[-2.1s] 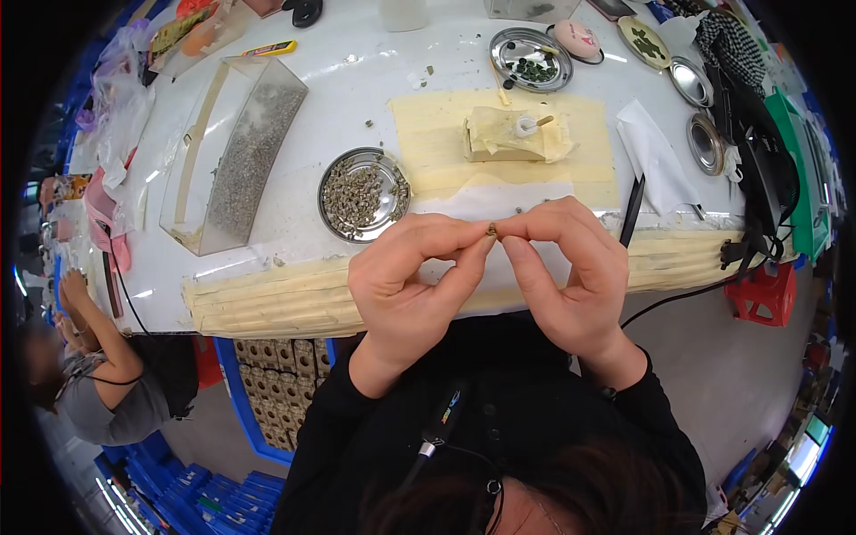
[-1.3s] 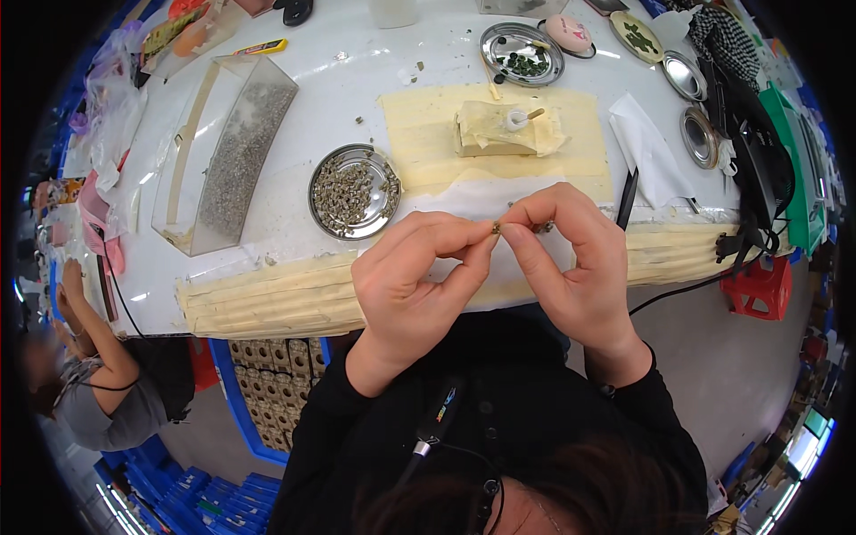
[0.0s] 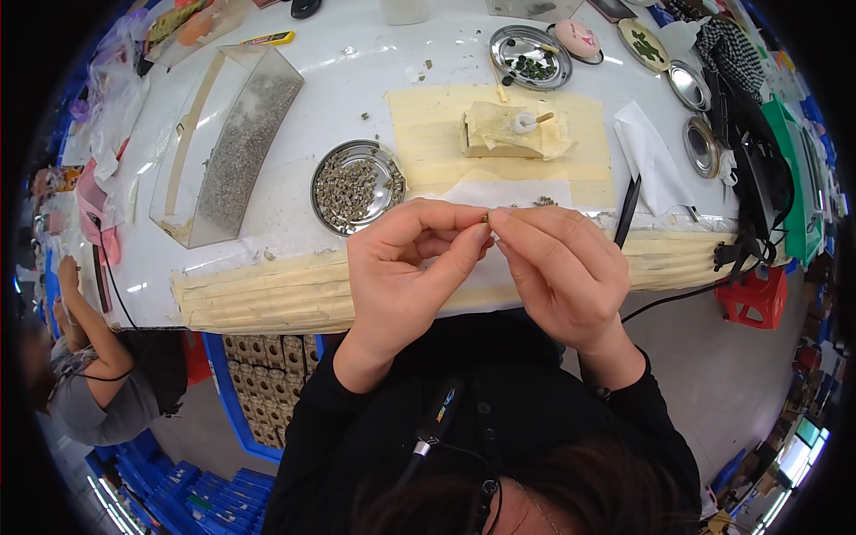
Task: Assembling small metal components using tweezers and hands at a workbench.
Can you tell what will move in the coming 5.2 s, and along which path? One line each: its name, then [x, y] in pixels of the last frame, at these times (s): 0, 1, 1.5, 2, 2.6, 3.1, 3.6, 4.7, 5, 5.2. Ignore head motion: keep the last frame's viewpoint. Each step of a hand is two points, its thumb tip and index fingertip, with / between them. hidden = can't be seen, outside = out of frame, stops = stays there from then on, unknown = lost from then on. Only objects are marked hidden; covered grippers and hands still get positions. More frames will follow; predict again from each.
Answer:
small metal component: [487, 218] [490, 235] [492, 248] [490, 237] stops
left hand: [478, 235]/[479, 213] [477, 248]/[479, 233] [484, 261]/[481, 251] [477, 248]/[481, 235] [480, 247]/[474, 238] [479, 241]/[476, 239] [477, 241]/[480, 240] [472, 237]/[479, 222] [477, 244]/[478, 226] [474, 250]/[476, 226]
right hand: [512, 242]/[508, 214] [506, 245]/[507, 232] [516, 254]/[515, 240] [511, 240]/[509, 229] stops

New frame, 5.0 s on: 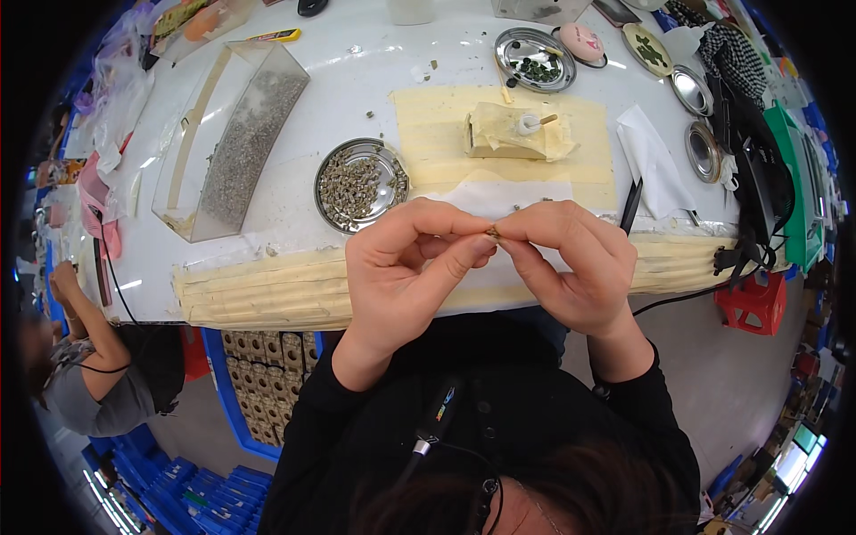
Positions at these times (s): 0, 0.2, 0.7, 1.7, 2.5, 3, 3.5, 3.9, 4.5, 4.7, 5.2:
small metal component: [492, 233] [491, 234] [490, 238] [473, 215] [486, 221] [485, 221] [485, 223] [481, 224] stops
left hand: [479, 243]/[481, 225] [477, 249]/[479, 225] [478, 246]/[476, 228] [459, 228]/[470, 203] [472, 237]/[480, 211] [470, 239]/[472, 219] [466, 239]/[473, 219] [468, 242]/[471, 220] [465, 236]/[462, 213] stops
right hand: [508, 233]/[514, 224] [507, 237]/[514, 228] [503, 243]/[511, 231] [507, 248]/[494, 213] [497, 227]/[507, 218] [496, 228]/[506, 220] [500, 230]/[491, 211] [498, 235]/[488, 217] [490, 227]/[501, 219] [494, 225]/[502, 219] [498, 225]/[504, 217]

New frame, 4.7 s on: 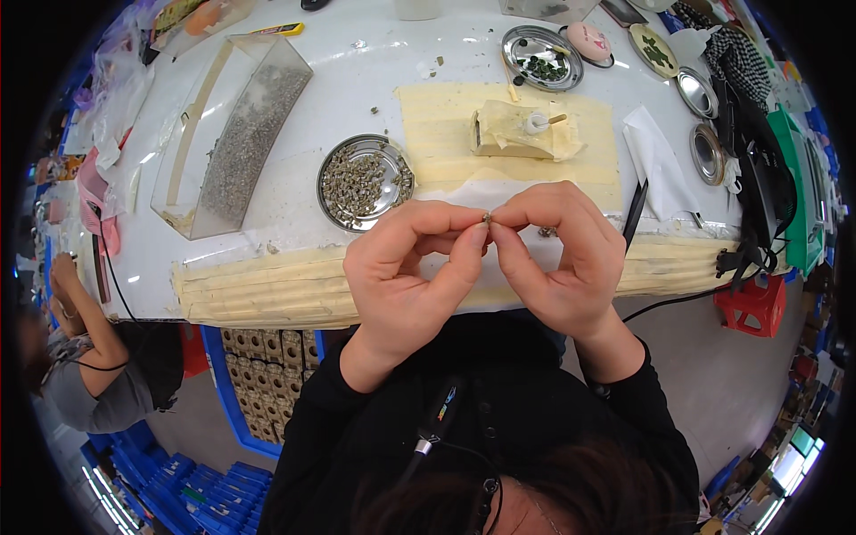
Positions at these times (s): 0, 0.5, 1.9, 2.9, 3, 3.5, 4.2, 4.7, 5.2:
small metal component: [487, 218] [486, 217] [495, 228] [501, 252] [500, 249] [502, 239] [500, 241] [506, 245] [508, 250]
left hand: [474, 236]/[474, 215] [476, 235]/[472, 215] [478, 236]/[480, 221] [489, 271]/[484, 249] [488, 265]/[484, 245] [481, 239]/[487, 229] [487, 245]/[491, 246] [490, 250]/[497, 248] [492, 245]/[495, 253]
right hand: [500, 224]/[510, 218] [504, 225]/[511, 217] [505, 227]/[501, 210] [510, 258]/[512, 245] [510, 254]/[513, 241] [510, 241]/[516, 228] [512, 247]/[517, 233] [517, 250]/[523, 241] [525, 249]/[527, 239]

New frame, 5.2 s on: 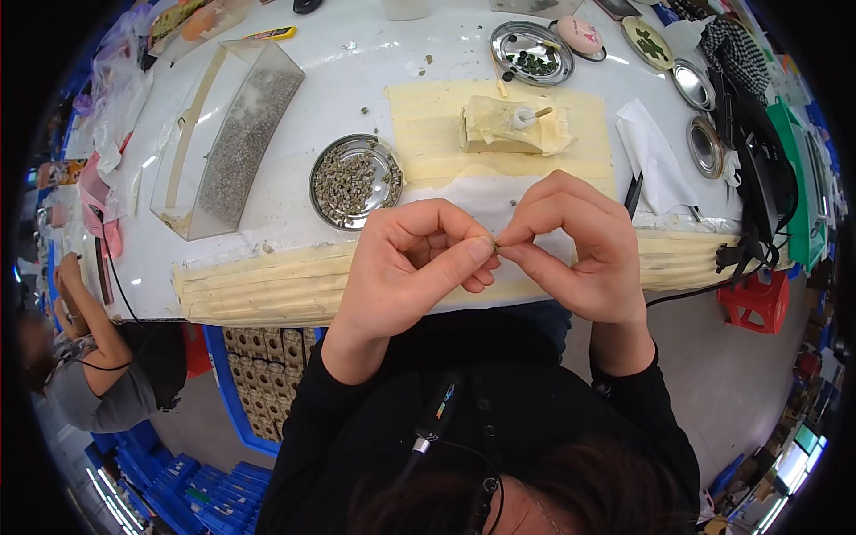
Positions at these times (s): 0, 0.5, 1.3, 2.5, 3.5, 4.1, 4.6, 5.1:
small metal component: [496, 246] [499, 237] [497, 230] [469, 213] [482, 227] [492, 234] [493, 241] [491, 243]
left hand: [480, 241]/[484, 249] [482, 237]/[486, 240] [484, 240]/[486, 221] [463, 230]/[462, 203] [469, 235]/[474, 223] [474, 246]/[483, 230] [476, 248]/[484, 234] unknown
right hand: [514, 245]/[516, 234] [515, 243]/[518, 230] [504, 242]/[509, 230] [497, 239]/[483, 214] [499, 229]/[499, 210] [510, 232]/[503, 221] [511, 236]/[508, 228] [507, 237]/[508, 230]

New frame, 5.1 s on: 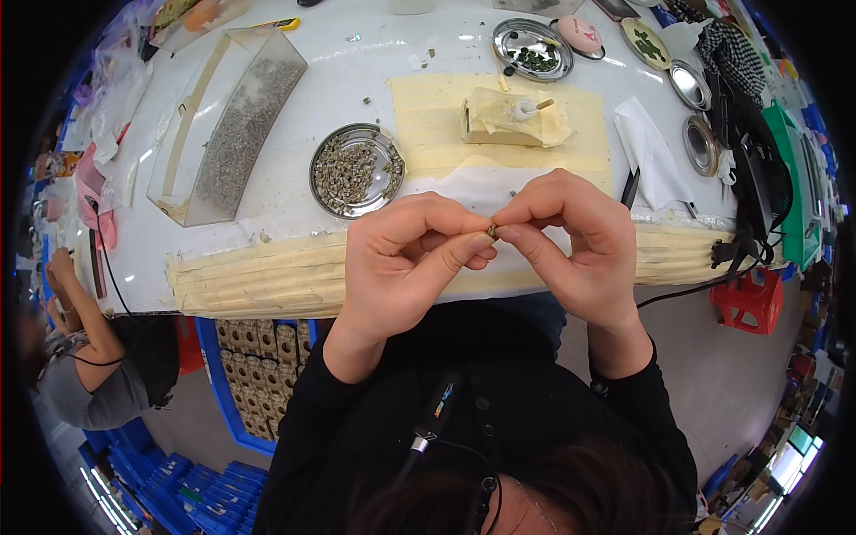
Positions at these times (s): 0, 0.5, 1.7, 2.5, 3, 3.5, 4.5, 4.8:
small metal component: [492, 231] [415, 226] [461, 199] [481, 218] [478, 211] [469, 205] [473, 224] [468, 212]
right hand: [508, 226]/[509, 218] [514, 207]/[518, 198] [480, 215]/[489, 214] [499, 223]/[502, 222] [489, 223]/[500, 222] [490, 226]/[493, 218] [495, 228]/[504, 220] [490, 228]/[500, 220]

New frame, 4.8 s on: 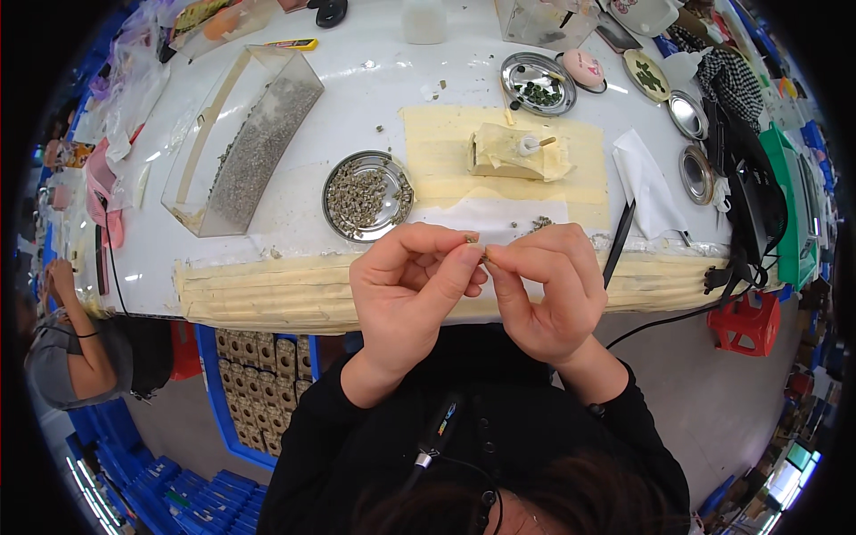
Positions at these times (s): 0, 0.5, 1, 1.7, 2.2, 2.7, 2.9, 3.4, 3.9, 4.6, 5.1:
small metal component: [472, 241] [452, 208] [446, 203] [454, 206] [454, 204] [454, 203] [456, 203] [456, 203] [455, 203] [446, 226] [480, 243]
needle applicator with tan handle: [547, 140] [547, 140] [555, 139] [526, 216] [520, 225] [517, 224] [518, 224] [523, 215] [588, 173] [524, 136] [524, 136]
left hand: [466, 256]/[461, 236] [449, 224]/[442, 214] [443, 216]/[435, 210] [451, 218]/[443, 208] unknown
right hand: [492, 256]/[501, 250] [539, 211]/[548, 190] [566, 150]/[574, 143] [532, 223]/[530, 202] [501, 225]/[514, 213] [500, 224]/[515, 215] [500, 224]/[515, 215] [514, 215]/[523, 205] [584, 178]/[584, 164] [534, 197]/[546, 180] [503, 266]/[500, 261]

